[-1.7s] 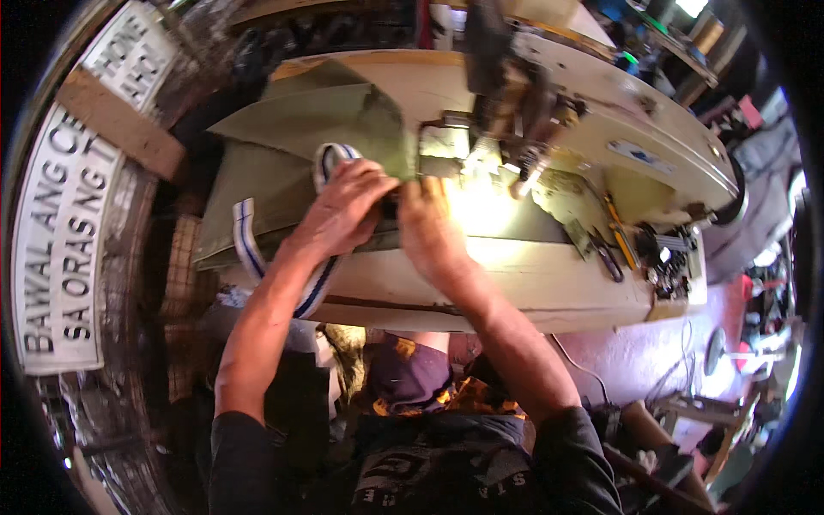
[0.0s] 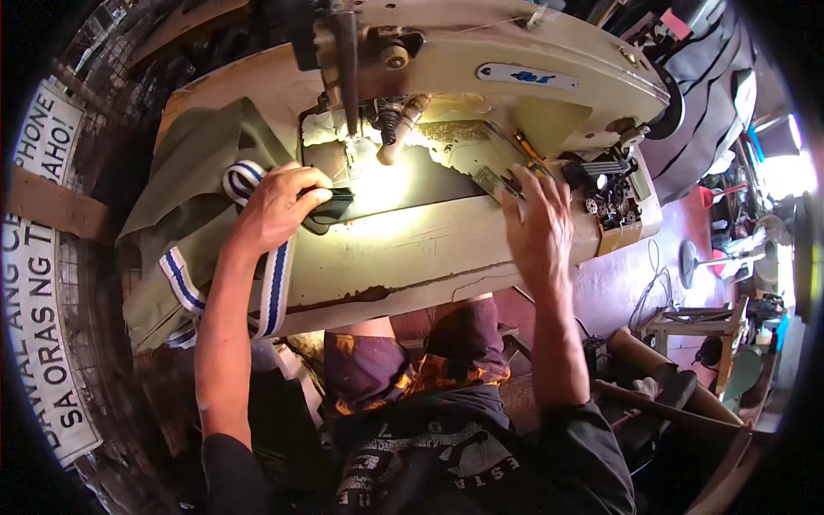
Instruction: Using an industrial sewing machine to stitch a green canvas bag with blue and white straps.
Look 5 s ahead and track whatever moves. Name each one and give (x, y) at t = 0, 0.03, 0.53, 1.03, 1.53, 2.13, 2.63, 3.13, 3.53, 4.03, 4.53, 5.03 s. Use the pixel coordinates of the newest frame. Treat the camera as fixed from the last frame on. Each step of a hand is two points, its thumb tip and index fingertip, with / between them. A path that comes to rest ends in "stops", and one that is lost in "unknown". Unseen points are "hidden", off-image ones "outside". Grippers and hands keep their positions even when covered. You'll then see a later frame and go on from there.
small green fabric tab: (489, 183) (490, 183) (418, 181) (376, 189) (369, 186) (366, 186) (365, 195) (351, 196) (347, 195) stops
left hand: (325, 192)/(321, 188) (330, 193)/(326, 188) (342, 202)/(337, 191) (348, 202)/(348, 186) (349, 202)/(343, 186) (349, 197)/(343, 185) (348, 194)/(341, 186) (347, 196)/(343, 188) (342, 194)/(342, 186) stops
right hand: (481, 213)/(486, 184) (492, 203)/(500, 172) (440, 188)/(436, 177) (380, 187)/(380, 190) (360, 200)/(369, 178) (371, 192)/(374, 181) (384, 188)/(378, 184) (364, 193)/(368, 173) (361, 194)/(369, 175) (362, 192)/(369, 184) (368, 198)/(360, 186) (358, 191)/(362, 174)

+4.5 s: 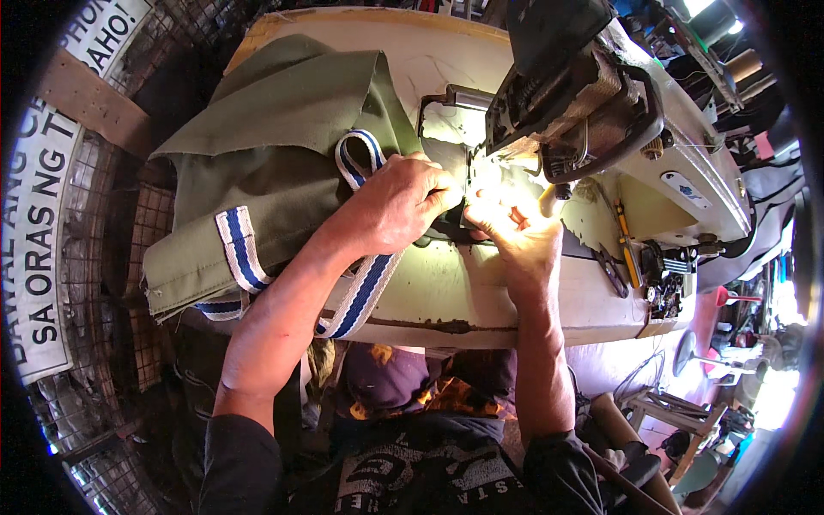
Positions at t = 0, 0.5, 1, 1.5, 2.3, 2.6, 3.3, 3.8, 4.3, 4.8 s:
green canvas bag with blue and white straps: (281, 171) (279, 172) (278, 177) (286, 174) (295, 189) (296, 187) (298, 187) (296, 186) (296, 184) (291, 176)
left hand: (451, 203)/(445, 196) (455, 201)/(445, 197) (455, 185)/(434, 182) (454, 178)/(441, 163) (433, 214)/(453, 206) (430, 215)/(454, 207) (436, 210)/(462, 201) (438, 204)/(464, 198) (460, 220)/(464, 205) (451, 210)/(457, 197)
right hand: (476, 220)/(473, 205) (471, 211)/(478, 193) (483, 202)/(490, 188) (470, 218)/(473, 206) (482, 228)/(471, 208) (481, 231)/(469, 208) (502, 232)/(488, 205) (504, 231)/(485, 211) (498, 245)/(483, 217) (497, 236)/(489, 203)

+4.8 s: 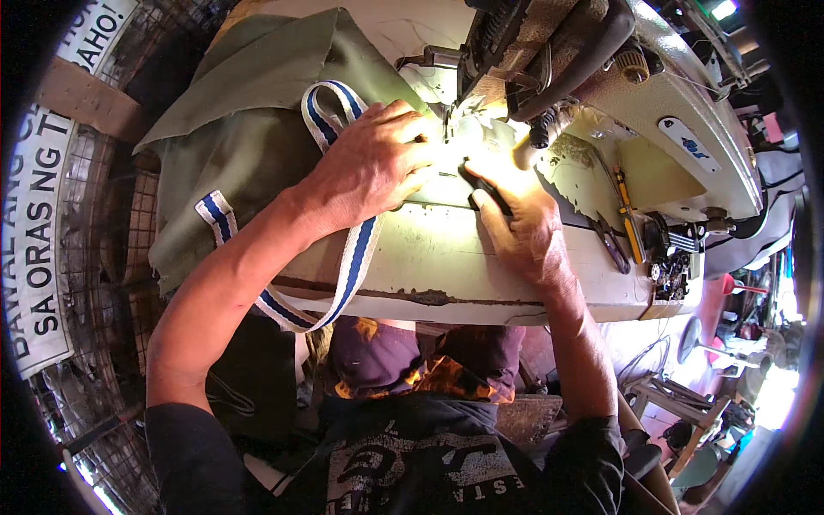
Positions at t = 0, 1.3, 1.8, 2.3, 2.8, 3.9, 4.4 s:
green canvas bag with blue and white straps: (263, 145) (268, 135) (267, 137) (266, 137) (264, 140) (274, 133) (279, 114)
left hand: (429, 173)/(437, 159) (427, 173)/(437, 159) (419, 170)/(436, 155) (411, 163)/(425, 154) (419, 167)/(422, 165) (425, 173)/(444, 151) (422, 163)/(439, 144)
right hand: (481, 202)/(472, 166) (459, 186)/(455, 165) (464, 188)/(461, 169) (463, 185)/(454, 166) (464, 186)/(453, 167) (453, 215)/(456, 170) (452, 211)/(459, 157)

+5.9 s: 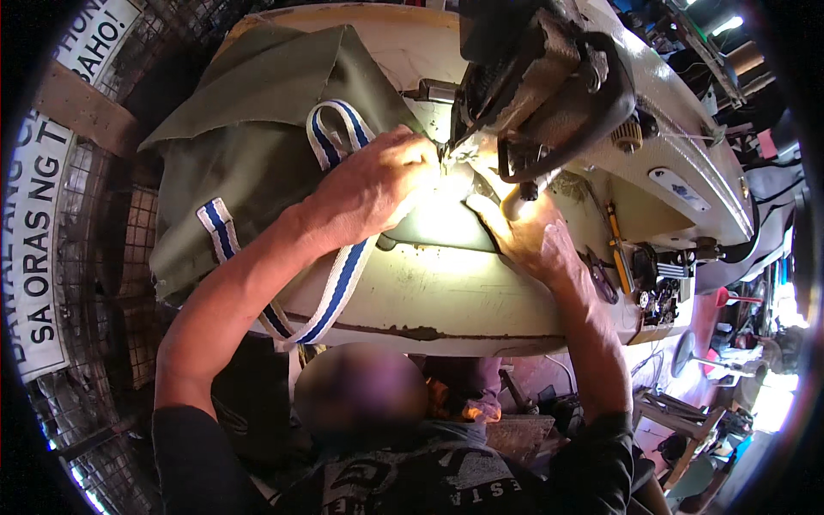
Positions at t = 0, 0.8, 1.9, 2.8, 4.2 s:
left hand: (426, 197)/(436, 184) (412, 194)/(414, 190) (440, 304)/(453, 290) (447, 194)/(436, 185) (430, 178)/(425, 179)
right hand: (484, 208)/(484, 192) (459, 169)/(445, 167) (466, 310)/(471, 294) (460, 189)/(451, 176) (484, 156)/(479, 143)

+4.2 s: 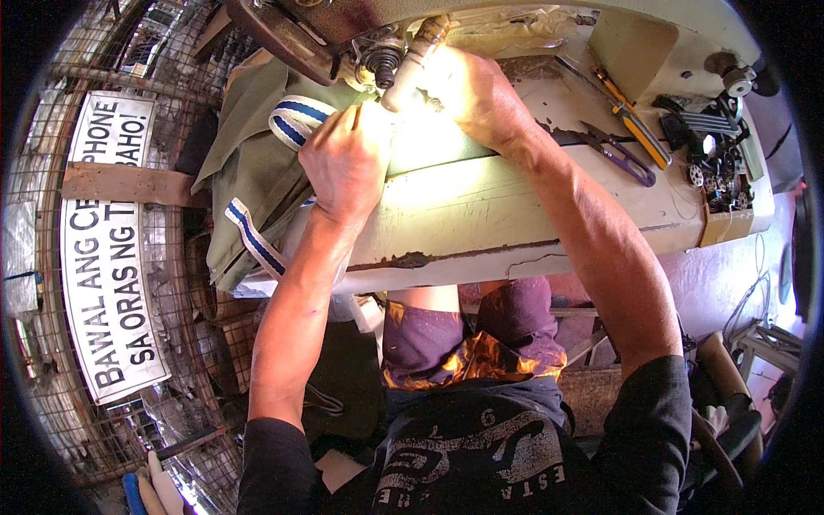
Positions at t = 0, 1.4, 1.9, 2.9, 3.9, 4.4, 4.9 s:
right hand: (416, 80)/(418, 73) (412, 101)/(416, 88) (409, 97)/(416, 91) (384, 99)/(407, 94) (402, 99)/(401, 90) (403, 97)/(401, 89) (402, 100)/(414, 94)

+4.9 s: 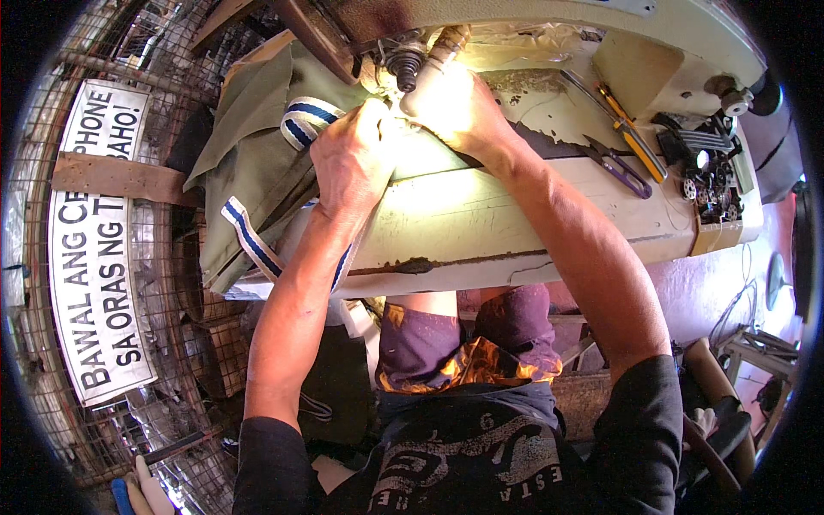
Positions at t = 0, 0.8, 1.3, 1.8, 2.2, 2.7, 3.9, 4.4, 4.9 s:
left hand: (397, 119)/(381, 121) (388, 117)/(379, 123) (392, 123)/(380, 129) (391, 218)/(389, 201) (289, 320)/(319, 313) (271, 320)/(272, 294) (390, 128)/(378, 128) (397, 132)/(387, 133) (385, 130)/(381, 130)
right hand: (409, 105)/(421, 99) (402, 108)/(418, 99) (411, 114)/(411, 99) (459, 98)/(469, 90) (513, 127)/(516, 100) (520, 131)/(523, 97) (433, 101)/(424, 88) (410, 118)/(409, 107) (435, 88)/(438, 78)

